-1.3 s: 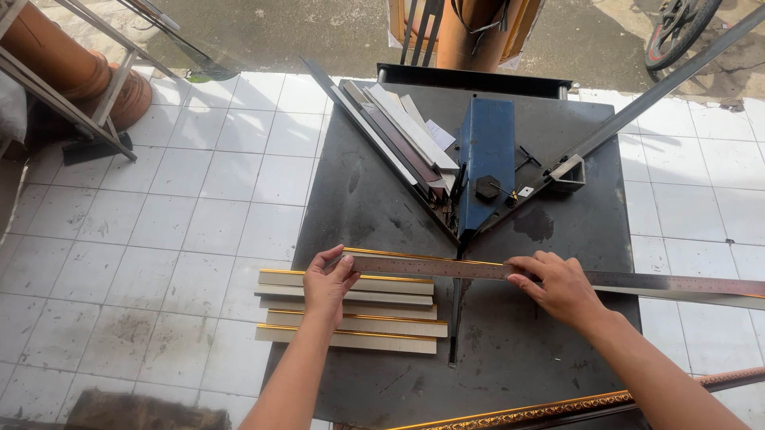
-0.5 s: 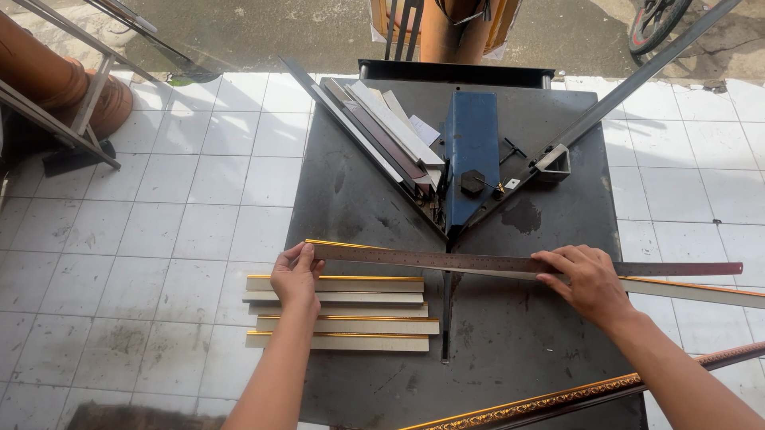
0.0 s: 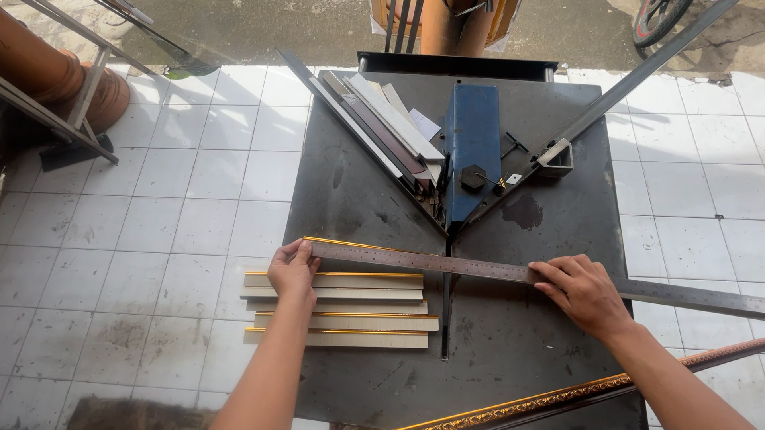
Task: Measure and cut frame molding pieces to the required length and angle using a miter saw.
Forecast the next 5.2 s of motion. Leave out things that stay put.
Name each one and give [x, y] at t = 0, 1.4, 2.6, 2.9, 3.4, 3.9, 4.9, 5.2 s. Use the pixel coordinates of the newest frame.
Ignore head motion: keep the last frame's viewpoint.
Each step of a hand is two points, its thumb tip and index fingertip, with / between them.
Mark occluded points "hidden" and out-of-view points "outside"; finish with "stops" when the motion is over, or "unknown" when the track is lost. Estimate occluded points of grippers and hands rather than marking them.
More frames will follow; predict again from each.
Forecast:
steel ruler: [526, 274] [534, 278] [535, 278] [536, 278] [537, 279] [550, 278] [546, 270] [546, 270]
long gold-edged white molding strip: [598, 284] [606, 283] [603, 283] [606, 283] [606, 281] [615, 277] stops
left hand: [308, 244]/[304, 241] [323, 240]/[317, 242] [322, 238]/[316, 233] [332, 250]/[315, 237] [333, 261]/[319, 249] [346, 260]/[331, 251] [337, 250]/[319, 237] [338, 250]/[318, 237]
right hand: [540, 287]/[534, 266] [552, 291]/[543, 274] [548, 289]/[544, 278] [548, 289]/[543, 277] [549, 288]/[544, 278] [564, 287]/[558, 275] [552, 279]/[548, 270] [551, 277]/[546, 270]

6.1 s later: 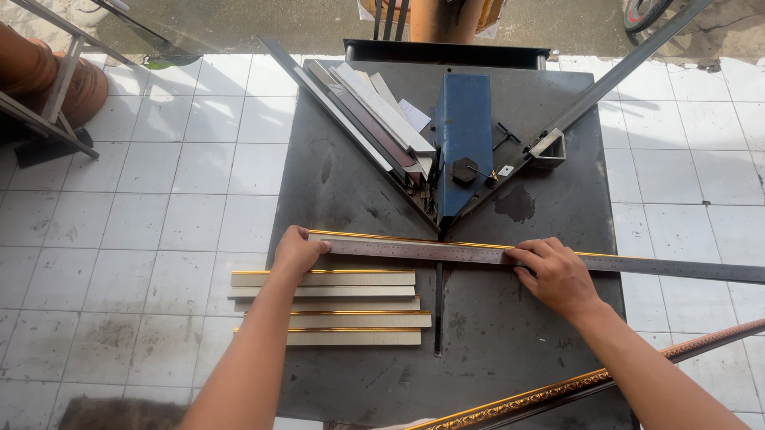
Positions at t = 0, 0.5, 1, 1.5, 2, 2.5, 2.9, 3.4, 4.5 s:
steel ruler: [535, 259] [539, 259] [541, 260] [547, 258] [542, 279] [532, 346] [533, 340] stops
left hand: [327, 250]/[307, 234] [331, 248]/[299, 222] [404, 258]/[415, 243] [401, 261]/[415, 241] [404, 263]/[414, 243] [409, 263]/[417, 238] [411, 258]/[416, 240] [411, 250]/[412, 240] [415, 250]/[414, 237]
right hand: [516, 266]/[511, 253] [499, 262]/[491, 258] [506, 267]/[497, 259] [508, 269]/[499, 260] [505, 299]/[492, 296] [487, 360]/[474, 348] [473, 302]/[479, 299] [494, 258]/[496, 246] [500, 256]/[498, 246]

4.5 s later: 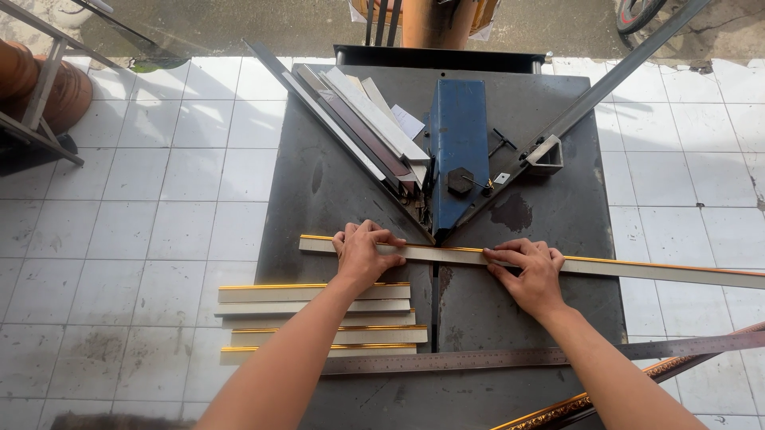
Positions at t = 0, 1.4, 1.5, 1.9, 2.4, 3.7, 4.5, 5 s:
long gold-edged white molding strip: [592, 266] [633, 270] [617, 272] [600, 272] [544, 259] [507, 253] [509, 252] [581, 237]
short gold-edged molding piece: hidden [365, 254] [367, 254] [365, 255] [363, 256] [360, 254] [363, 255] [365, 234]
left hand: [404, 258]/[403, 244] [402, 265]/[402, 251] [402, 266]/[403, 251] [402, 266]/[410, 255] [401, 268]/[413, 253] [398, 264]/[408, 255] [403, 264]/[412, 255] [404, 242]/[412, 232]
right hand: [489, 263]/[487, 252] [469, 255]/[471, 242] [459, 253]/[459, 241] [518, 257]/[519, 245] [481, 254]/[481, 245] [499, 258]/[503, 245] [502, 257]/[507, 246] [504, 236]/[506, 225]

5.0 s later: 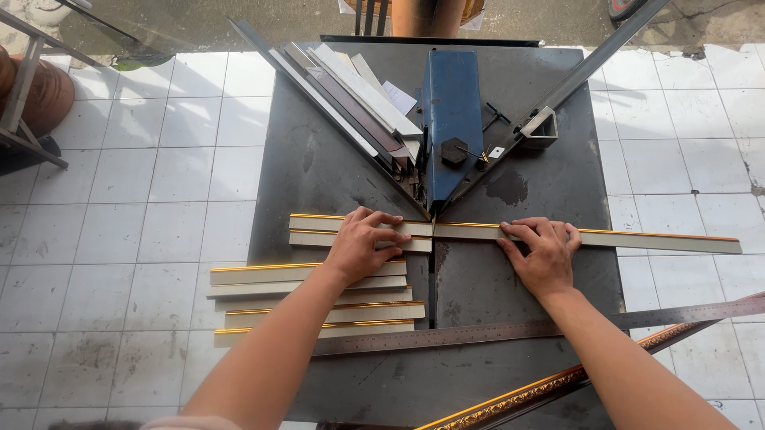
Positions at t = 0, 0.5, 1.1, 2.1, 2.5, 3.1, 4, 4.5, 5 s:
long gold-edged white molding strip: [583, 238] [587, 250] [584, 264] [509, 262] [456, 255] [425, 255] [432, 256] stops
short gold-edged molding piece: [360, 241] [362, 255] [348, 270] [341, 274] [346, 274] [345, 276] [353, 287] stops
short gold-edged molding piece: [361, 226] [362, 239] [350, 254] [343, 256] [348, 258] [347, 260] [353, 271] stops
left hand: [401, 248]/[409, 238] [403, 262]/[411, 250] [388, 282]/[397, 270] [380, 285]/[389, 273] [384, 286]/[392, 276] [384, 287]/[392, 276] [393, 296]/[398, 285] stops
right hand: [503, 238]/[505, 227] [505, 250]/[507, 240] [537, 266]/[541, 249] [516, 270]/[517, 254] [469, 263]/[471, 250] [469, 268]/[467, 261] [489, 262]/[490, 254] [500, 266]/[502, 252] [494, 262]/[499, 251]

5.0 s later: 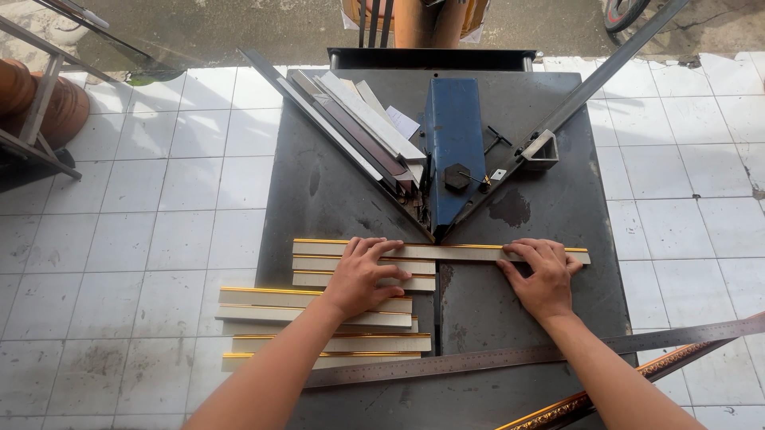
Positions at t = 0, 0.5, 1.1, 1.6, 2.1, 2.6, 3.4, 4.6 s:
long gold-edged white molding strip: [441, 252] [442, 253] [442, 253] [442, 253] [444, 254] [512, 222] [516, 283] hidden
short gold-edged molding piece: [363, 281] [365, 282] [366, 281] [365, 281] [367, 282] [364, 237] [347, 297] [366, 303]
short gold-edged molding piece: [363, 265] [365, 265] [365, 265] [365, 265] [367, 265] [364, 224] [350, 281] [368, 289]
short gold-edged molding piece: hidden hidden hidden hidden hidden [365, 214] [351, 265] [373, 273]
left hand: [404, 289]/[407, 278] [404, 290]/[409, 278] [405, 290]/[410, 278] [406, 290]/[409, 277] [406, 291]/[410, 279] [402, 244]/[405, 234] [394, 301]/[396, 283] [271, 274]/[280, 282]
right hand: [502, 258]/[506, 248] [503, 260]/[508, 248] [503, 260]/[508, 248] [503, 258]/[508, 251] [504, 260]/[508, 253] [500, 226]/[504, 219] [511, 287]/[508, 272] [661, 388]/[638, 376]

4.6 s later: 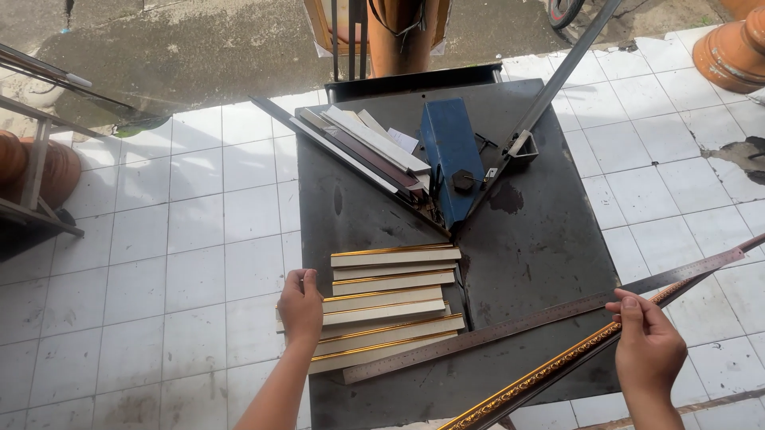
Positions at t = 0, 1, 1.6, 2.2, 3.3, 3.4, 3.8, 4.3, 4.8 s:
short gold-edged molding piece: [393, 283] [393, 283] [384, 275] [376, 263] hidden hidden hidden hidden hidden
short gold-edged molding piece: [394, 270] [394, 270] [385, 265] [373, 258] hidden hidden hidden hidden hidden
short gold-edged molding piece: [396, 257] [396, 257] [387, 253] [372, 253] [352, 298] [352, 297] [364, 277] [375, 239] [386, 202]
left hand: [309, 273]/[316, 279] [392, 294]/[396, 273] [380, 287]/[385, 241] [372, 271]/[375, 252] [352, 308]/[351, 289] [352, 305]/[353, 288] [360, 281]/[365, 272] [413, 276]/[405, 251] [415, 255]/[408, 220]
right hand: [633, 298]/[617, 295] [517, 291]/[520, 277] [518, 290]/[517, 275] [518, 289]/[515, 274] [516, 292]/[516, 278] [514, 291]/[516, 278] [513, 292]/[516, 278] [507, 260]/[510, 245] [485, 257]/[505, 225]

